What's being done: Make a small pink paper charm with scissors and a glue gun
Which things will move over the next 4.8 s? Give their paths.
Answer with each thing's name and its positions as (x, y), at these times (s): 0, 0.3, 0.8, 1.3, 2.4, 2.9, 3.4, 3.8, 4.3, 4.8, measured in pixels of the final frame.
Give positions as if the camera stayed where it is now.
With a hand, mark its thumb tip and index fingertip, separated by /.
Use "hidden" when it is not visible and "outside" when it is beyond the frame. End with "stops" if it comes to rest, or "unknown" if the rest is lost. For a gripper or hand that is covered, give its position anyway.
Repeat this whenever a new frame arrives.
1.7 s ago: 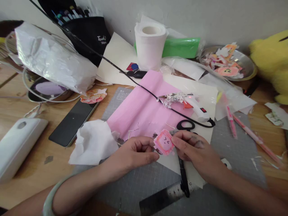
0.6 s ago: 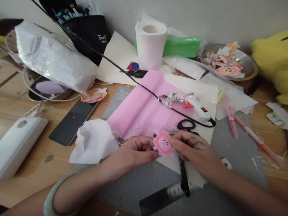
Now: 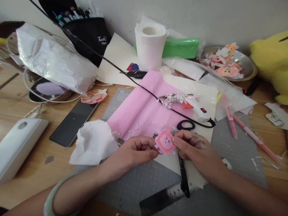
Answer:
pink paper charm with a drawn face: (166, 142) (165, 143) (168, 137) (173, 140) (180, 191) (178, 192) (179, 191) (179, 195) (172, 196) (174, 190)
left hand: (161, 153)/(160, 156) (161, 155)/(163, 157) (156, 150)/(157, 155) (155, 145)/(153, 156) (179, 189)/(173, 173) (176, 184)/(171, 171) (176, 182)/(169, 169) (178, 186)/(170, 174) (177, 185)/(173, 172) (177, 181)/(171, 170)
right hand: (172, 138)/(173, 147) (171, 138)/(172, 147) (173, 135)/(175, 143) (181, 137)/(182, 146) (189, 202)/(186, 196) (191, 212)/(184, 197) (191, 206)/(185, 197) (190, 207)/(184, 197) (177, 189)/(178, 187) (180, 194)/(178, 188)

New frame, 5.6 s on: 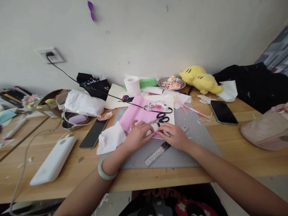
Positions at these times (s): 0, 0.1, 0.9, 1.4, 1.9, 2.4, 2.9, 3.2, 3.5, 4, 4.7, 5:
pink paper charm with a drawn face: (157, 136) (156, 135) (156, 134) (156, 136) (157, 136) (156, 136) (157, 130) (154, 129) (155, 130) (156, 130) (156, 131) (155, 133)
left hand: (154, 133)/(153, 133) (155, 133)/(153, 133) (155, 132)/(153, 131) (155, 133)/(152, 134) (156, 132)/(153, 134) (154, 127)/(154, 127) (155, 128)/(155, 129) (154, 128)/(154, 128) (154, 128)/(155, 129) (154, 129)/(153, 127) (153, 127)/(152, 127) (153, 129)/(153, 129)
right hand: (158, 133)/(157, 134) (158, 132)/(157, 134) (158, 131)/(158, 133) (158, 133)/(157, 135) (158, 132)/(156, 134) (157, 129)/(158, 132) (159, 126)/(159, 128) (160, 123)/(159, 126) (157, 129)/(158, 131) (158, 128)/(159, 131) (157, 129)/(159, 131) (156, 131)/(159, 133)

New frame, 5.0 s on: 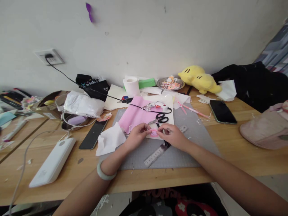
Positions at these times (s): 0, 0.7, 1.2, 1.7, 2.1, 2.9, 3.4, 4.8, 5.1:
pink paper charm with a drawn face: (154, 133) (153, 133) (155, 128) (152, 127) (154, 130) (152, 129) (152, 129) (151, 130) (154, 129)
left hand: (152, 129)/(152, 129) (149, 125)/(150, 124) (150, 123)/(151, 126) (149, 124)/(150, 126) (152, 127)/(153, 128) (152, 127)/(153, 128) (153, 128)/(154, 129) (154, 131)/(154, 132) (153, 127)/(153, 129)
right hand: (155, 132)/(158, 133) (155, 131)/(157, 132) (157, 127)/(157, 128) (160, 122)/(159, 124) (157, 127)/(157, 129) (156, 129)/(156, 130) (156, 129)/(156, 131) (155, 131)/(156, 133) (156, 128)/(156, 129)

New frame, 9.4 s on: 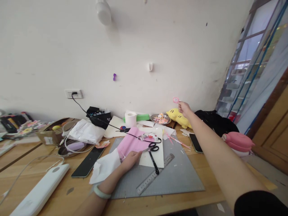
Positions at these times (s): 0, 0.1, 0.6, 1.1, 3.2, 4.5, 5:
pink paper charm with a drawn face: (176, 100) (174, 103) (162, 120) (146, 158) (145, 171) stops
black-handled scissors: (150, 148) (150, 148) (150, 148) (150, 148) (158, 153) (151, 154) (149, 156)

